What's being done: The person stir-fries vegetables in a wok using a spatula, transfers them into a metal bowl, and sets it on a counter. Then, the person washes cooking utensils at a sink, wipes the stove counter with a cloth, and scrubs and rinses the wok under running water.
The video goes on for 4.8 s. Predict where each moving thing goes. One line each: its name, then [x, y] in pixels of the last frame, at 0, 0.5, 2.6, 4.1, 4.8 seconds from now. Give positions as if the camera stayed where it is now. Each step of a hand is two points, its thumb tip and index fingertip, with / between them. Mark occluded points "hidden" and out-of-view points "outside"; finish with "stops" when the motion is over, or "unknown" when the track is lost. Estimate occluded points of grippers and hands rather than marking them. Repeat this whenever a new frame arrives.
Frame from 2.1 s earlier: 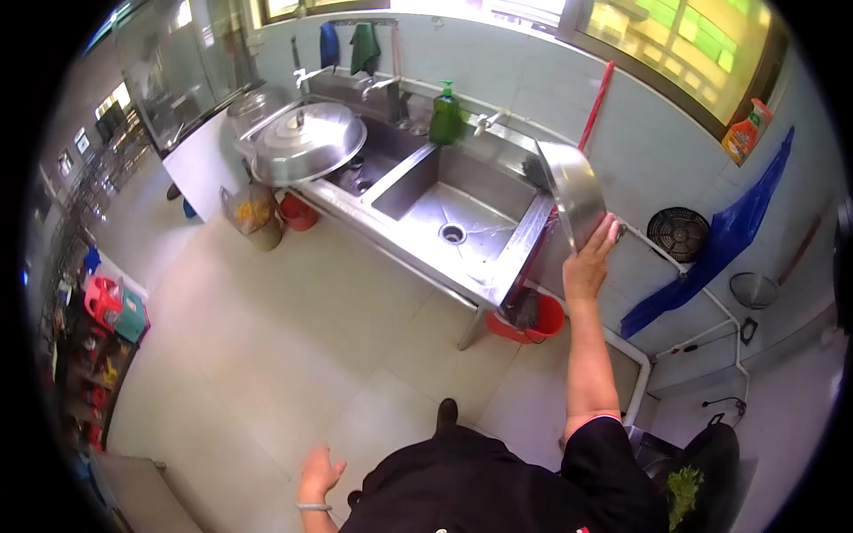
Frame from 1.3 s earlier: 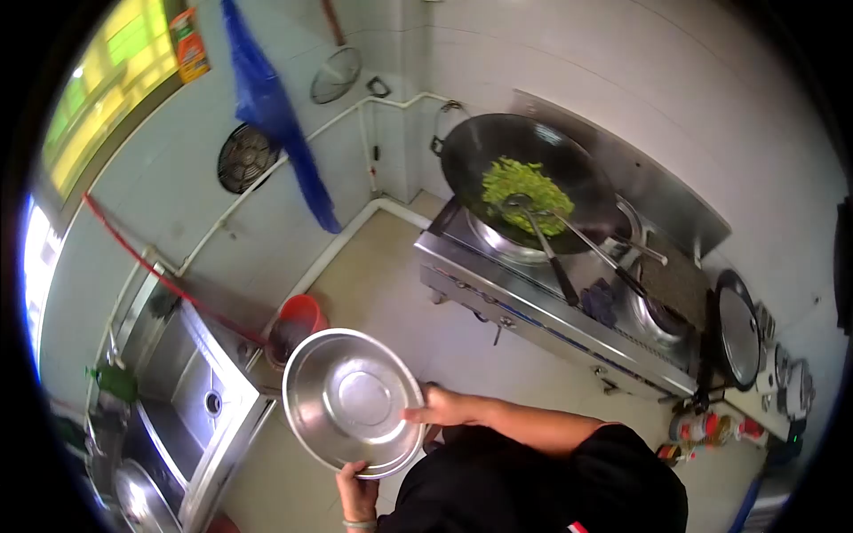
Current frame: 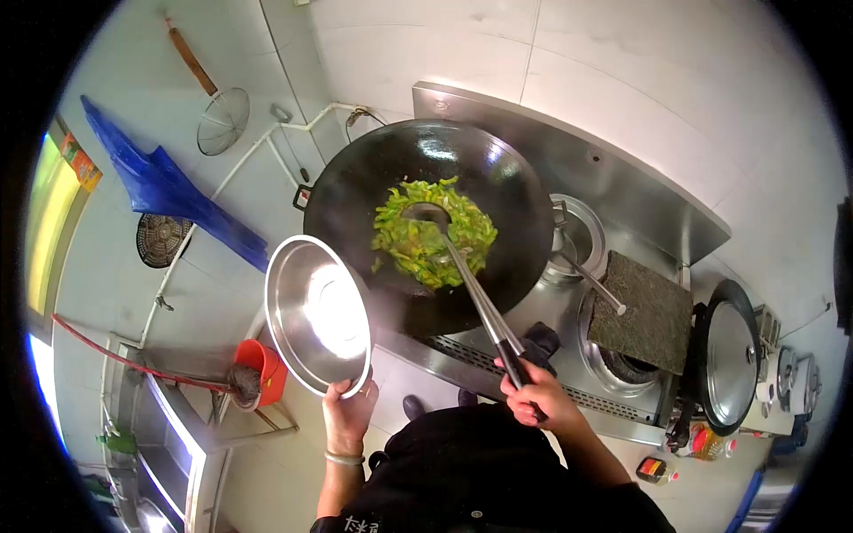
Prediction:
stainless steel bowl: [319, 317] [300, 308] [167, 480] [223, 380] [225, 396]
long metal spatula with black grip: [493, 310] [493, 310] [493, 310] [468, 243] [437, 217]
long metal ladle with black grip: [476, 296] [456, 282] hidden hidden hidden
left hand: [346, 382]/[351, 360] [328, 377]/[331, 355] [197, 498]/[189, 492] [248, 404]/[250, 391] [252, 420]/[253, 408]
right hand: [517, 398]/[499, 367] [473, 372]/[467, 358] [252, 412]/[247, 402] [469, 291]/[475, 276] [437, 245]/[439, 243]

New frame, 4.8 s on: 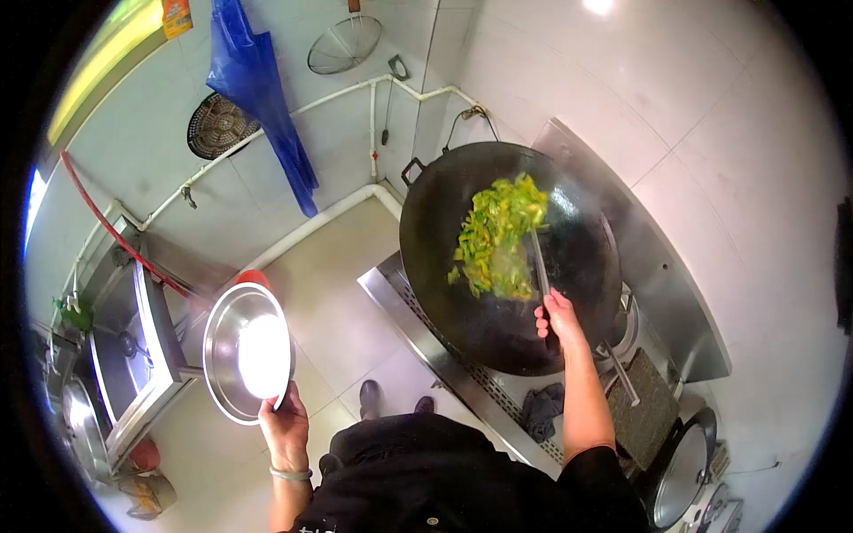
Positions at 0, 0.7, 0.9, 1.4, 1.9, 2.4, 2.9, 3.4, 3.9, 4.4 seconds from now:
stainless steel bowl: [248, 353] [273, 324] [265, 331] [267, 339] [294, 328] [293, 316] [277, 334] [274, 335] [271, 357] [266, 361]
long metal spatula with black grip: [540, 263] [530, 329] [562, 289] [508, 366] [513, 313] [552, 405] [565, 335] [540, 327] [593, 364] [532, 300]
left hand: [275, 392]/[279, 378] [293, 364]/[300, 353] [288, 376]/[294, 363] [287, 374]/[294, 363] [306, 368]/[318, 360] [308, 352]/[318, 344] [291, 371]/[298, 361] [289, 369]/[296, 359] [289, 387]/[296, 377] [285, 396]/[292, 386]
right hand: [547, 296]/[544, 293] [535, 373]/[547, 353] [551, 320]/[553, 314] [517, 430]/[531, 401] [514, 357]/[529, 336] [580, 481]/[591, 448] [566, 386]/[572, 370] [546, 376]/[560, 357] [608, 391]/[593, 388] [540, 319]/[531, 325]

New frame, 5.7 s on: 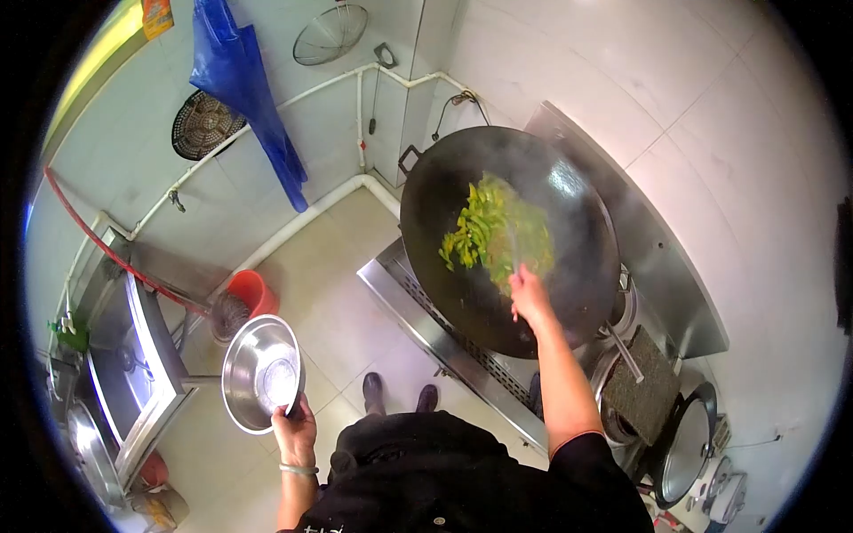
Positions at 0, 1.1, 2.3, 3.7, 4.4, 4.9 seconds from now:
stainless steel bowl: [263, 374] [282, 346] [303, 338] [284, 352] [267, 337] [280, 367]
long metal spatula with black grip: [514, 253] [563, 288] [531, 347] [522, 326] stops
stove gas valve lever: [440, 372] [440, 372] [440, 372] [440, 372] [440, 372] [420, 352]
left hand: [284, 401]/[289, 391] [299, 382]/[307, 372] [318, 373]/[326, 364] [297, 394]/[302, 386] [263, 372]/[267, 372] [276, 399]/[276, 402]
right hand: [514, 279]/[519, 269] [571, 320]/[566, 318] [558, 404]/[566, 377] [520, 390]/[531, 364] [373, 358]/[373, 361] [401, 320]/[397, 320]

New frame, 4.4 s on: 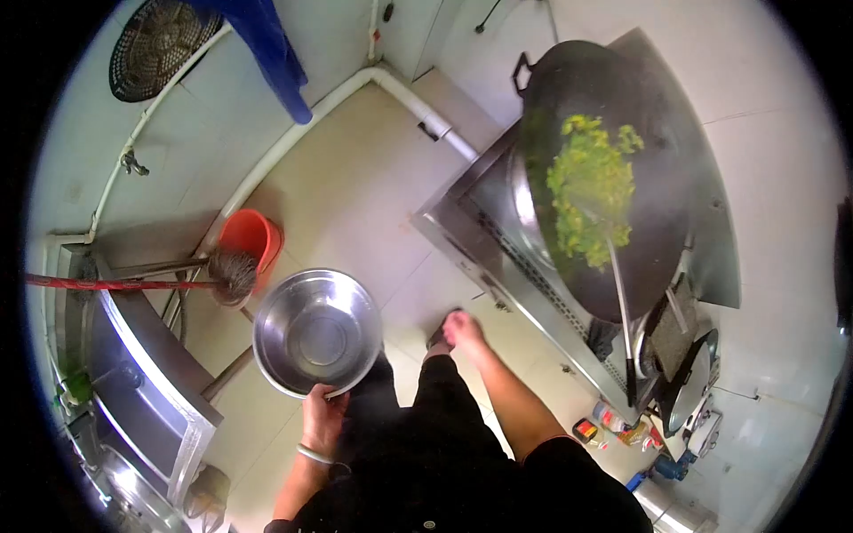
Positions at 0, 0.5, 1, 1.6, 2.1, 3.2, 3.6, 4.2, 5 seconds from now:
stainless steel bowl: [317, 333] [328, 348] [342, 335] [370, 320] [541, 248] [541, 272] [419, 378] [530, 277] [652, 189]
long metal spatula with black grip: [621, 293] [621, 293] [621, 293] [621, 293] [637, 293] [686, 289] [658, 277] [644, 242] [660, 264]
stove gas valve lever: [485, 296] [463, 278] [476, 299] hidden hidden hidden hidden hidden hidden
left hand: [329, 385]/[332, 382] [338, 395]/[337, 395] [343, 385]/[346, 383] [374, 387]/[379, 384] [525, 346]/[527, 339] [541, 367]/[530, 348] [448, 460]/[419, 457] [524, 375]/[525, 373] [637, 228]/[630, 218]
right hand: [447, 320]/[446, 322] [464, 259]/[459, 261] [494, 281]/[489, 280] [514, 348]/[519, 328] [657, 369]/[668, 341] [708, 327]/[703, 328] [685, 324]/[674, 323] [669, 295]/[664, 292] [678, 357]/[684, 336]

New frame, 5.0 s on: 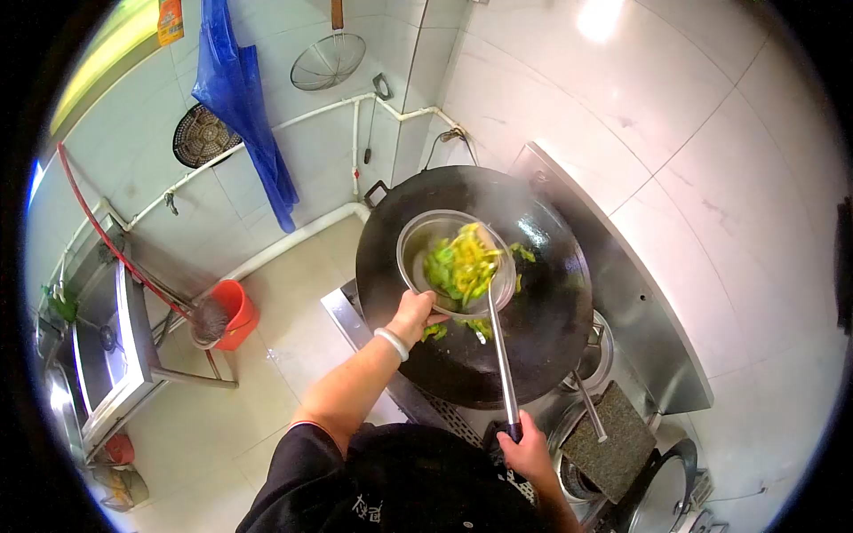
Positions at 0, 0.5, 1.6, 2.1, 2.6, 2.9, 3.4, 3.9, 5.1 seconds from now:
stainless steel bowl: [454, 264] [423, 287] [418, 287] [431, 285] [382, 309] [386, 310] [441, 275] [383, 295] [367, 311]
long metal spatula with black grip: [500, 344] [551, 356] [519, 338] [531, 342] [503, 338] [502, 330] [498, 346] [559, 384] [480, 301]
left hand: [434, 296]/[439, 292] [389, 323]/[397, 319] [390, 320]/[397, 314] [402, 319]/[410, 313] [345, 357]/[356, 347] [350, 354]/[360, 345] [413, 309]/[420, 299] [344, 339]/[352, 327] [336, 365]/[342, 347]
right hand: [505, 433]/[515, 410] [554, 430]/[559, 406] [522, 428]/[533, 388] [530, 439]/[548, 405] [520, 386]/[514, 373] [503, 388]/[505, 362] [510, 444]/[526, 407] [594, 440]/[583, 411] [476, 350]/[484, 331]

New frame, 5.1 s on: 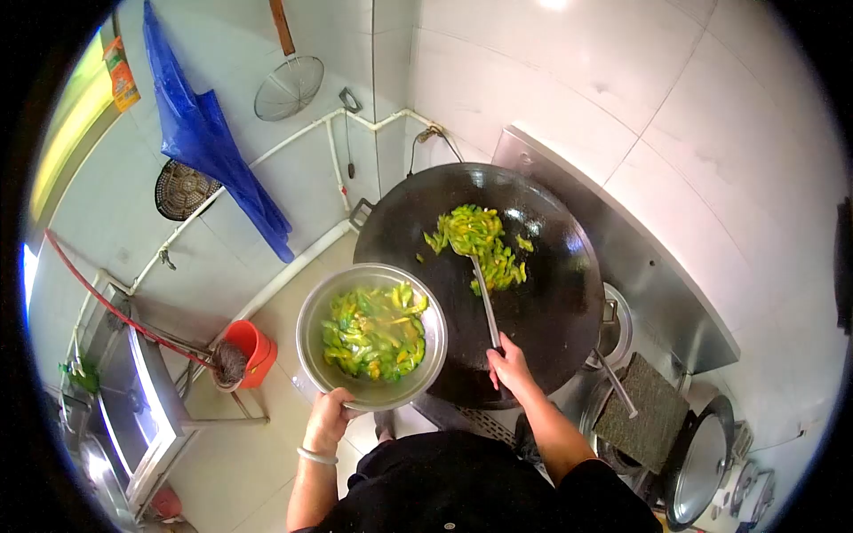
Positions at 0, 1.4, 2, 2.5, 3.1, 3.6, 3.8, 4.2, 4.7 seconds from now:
long metal spatula with black grip: [485, 301] [509, 319] [518, 316] [503, 351] [544, 278] [585, 318] [547, 321] [478, 283] [494, 336]
right hand: [488, 353]/[494, 332] [523, 363]/[519, 354] [533, 402]/[542, 365] [525, 452]/[537, 423] [575, 314]/[568, 299] [626, 344]/[617, 331] [593, 351]/[587, 348] [497, 330]/[494, 310] [538, 432]/[542, 397]

